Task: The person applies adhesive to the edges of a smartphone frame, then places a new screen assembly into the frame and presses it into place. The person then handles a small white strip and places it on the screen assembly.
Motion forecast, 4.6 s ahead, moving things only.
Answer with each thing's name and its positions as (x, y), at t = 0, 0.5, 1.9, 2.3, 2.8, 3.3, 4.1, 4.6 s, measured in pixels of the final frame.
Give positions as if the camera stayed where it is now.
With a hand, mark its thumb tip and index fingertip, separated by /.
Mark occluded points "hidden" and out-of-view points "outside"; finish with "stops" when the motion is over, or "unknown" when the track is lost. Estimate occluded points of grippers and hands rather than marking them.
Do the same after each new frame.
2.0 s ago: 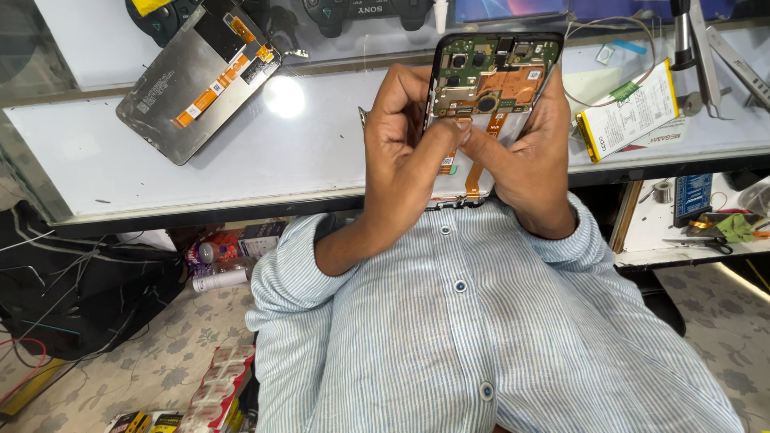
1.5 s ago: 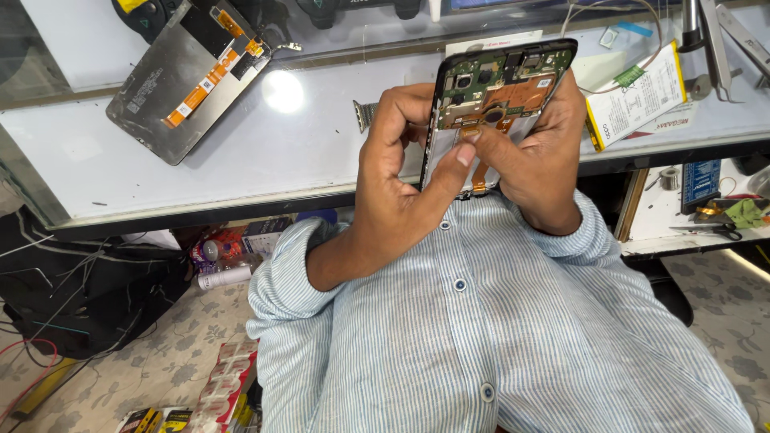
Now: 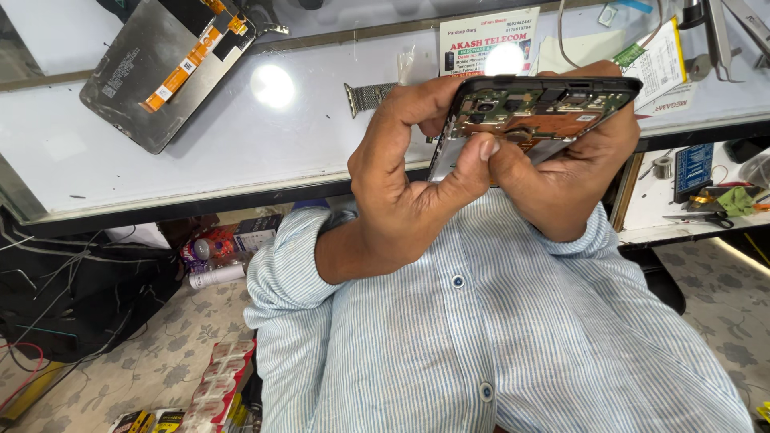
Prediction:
open smartphone frame with circuit board: (532, 126) (525, 129) (524, 128) (511, 135) (490, 130) (471, 115) (435, 113) (558, 97)
left hand: (493, 142)/(460, 91) (490, 139)/(449, 94) (481, 157)/(426, 55) (474, 153)/(414, 58) (462, 140)/(398, 79) (448, 128)/(381, 62) (419, 122)/(356, 81) (439, 111)/(347, 36)
right hand: (489, 135)/(542, 97) (489, 134)/(537, 102) (483, 148)/(530, 97) (478, 151)/(523, 106) (470, 144)/(515, 92) (454, 128)/(499, 61) (428, 129)/(433, 102) (538, 108)/(560, 80)

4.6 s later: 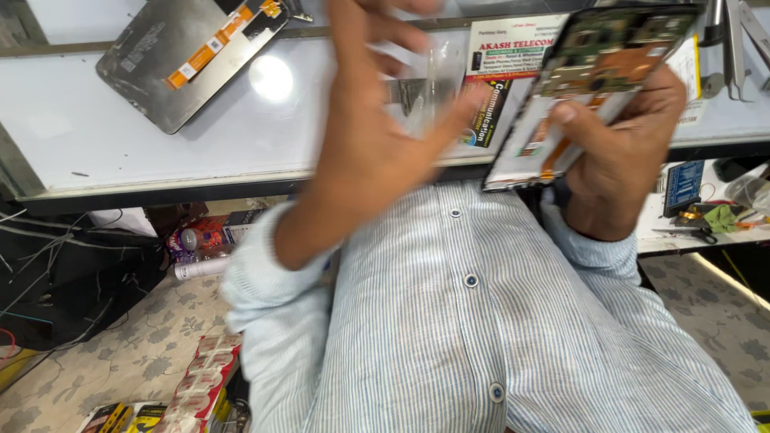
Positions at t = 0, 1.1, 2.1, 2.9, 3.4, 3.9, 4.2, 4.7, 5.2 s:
open smartphone frame with circuit board: (584, 96) (659, 107) (420, 76) (419, 75) (406, 73) (347, 76) stops
black and yellow LCD box: hidden (327, 113) (403, 81) (339, 76) stops
thin white adhesive strip: (659, 31) (659, 31) (659, 31) (659, 31) (588, 85) (538, 122) (515, 140) (438, 145) (447, 142)
left hand: (473, 98)/(393, 10) (358, 126)/(358, 111) (386, 131)/(327, 121) (391, 130)/(324, 30) (372, 129)/(308, 8) (409, 177)/(347, 103) (471, 179)/(438, 92) (437, 160)/(434, 135) (457, 158)/(448, 150)
right hand: (563, 106)/(586, 80) (654, 105)/(695, 69) (397, 98)/(379, 42) (398, 90)/(399, 25) (497, 118)/(528, 63) (645, 53)/(650, 40) (516, 146)/(523, 138) (454, 178)/(461, 159) (468, 148)/(487, 129)

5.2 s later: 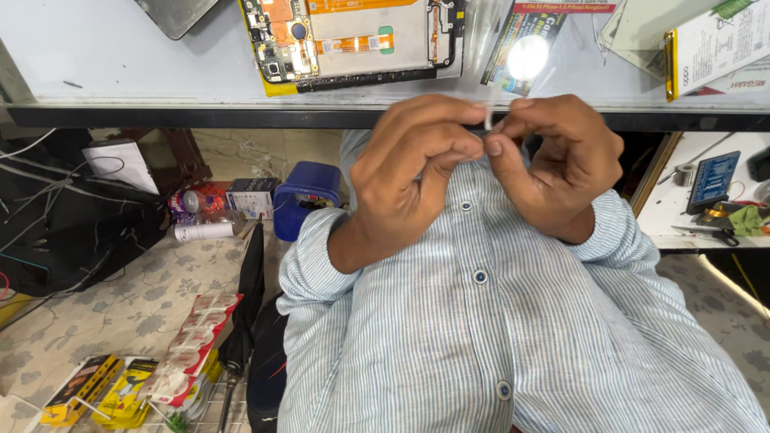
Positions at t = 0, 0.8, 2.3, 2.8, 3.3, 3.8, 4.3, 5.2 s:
thin white adhesive strip: (488, 120) (482, 158) (388, 28) (385, 25) (387, 23) (386, 26) (397, 24) (436, 28)
left hand: (482, 141)/(475, 132) (443, 167)/(431, 165) (362, 44)/(347, 40) (363, 42)/(347, 43) (363, 42)/(342, 43) (359, 42)/(332, 46) (399, 64)/(400, 28) (406, 68)/(408, 55)
right hand: (493, 131)/(519, 112) (478, 162)/(476, 139) (437, 44)/(412, 33) (425, 49)/(401, 29) (429, 48)/(403, 23) (427, 51)/(402, 29) (442, 42)/(423, 30) (496, 32)/(475, 25)

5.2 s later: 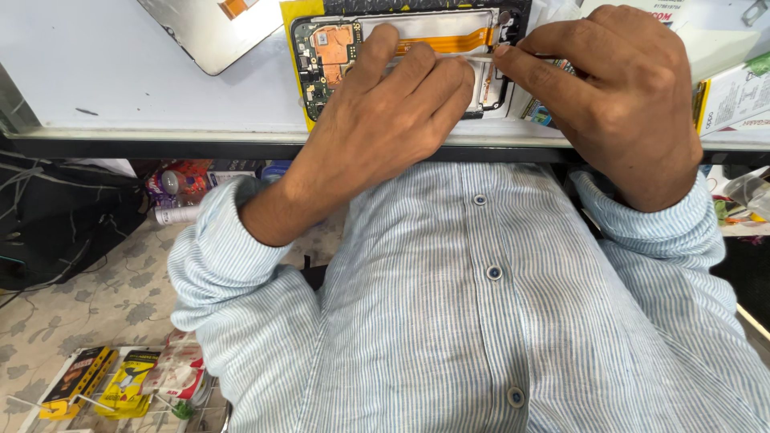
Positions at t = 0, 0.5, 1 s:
left hand: (434, 87)/(437, 74) (436, 77)/(446, 69) (449, 81)/(432, 81)

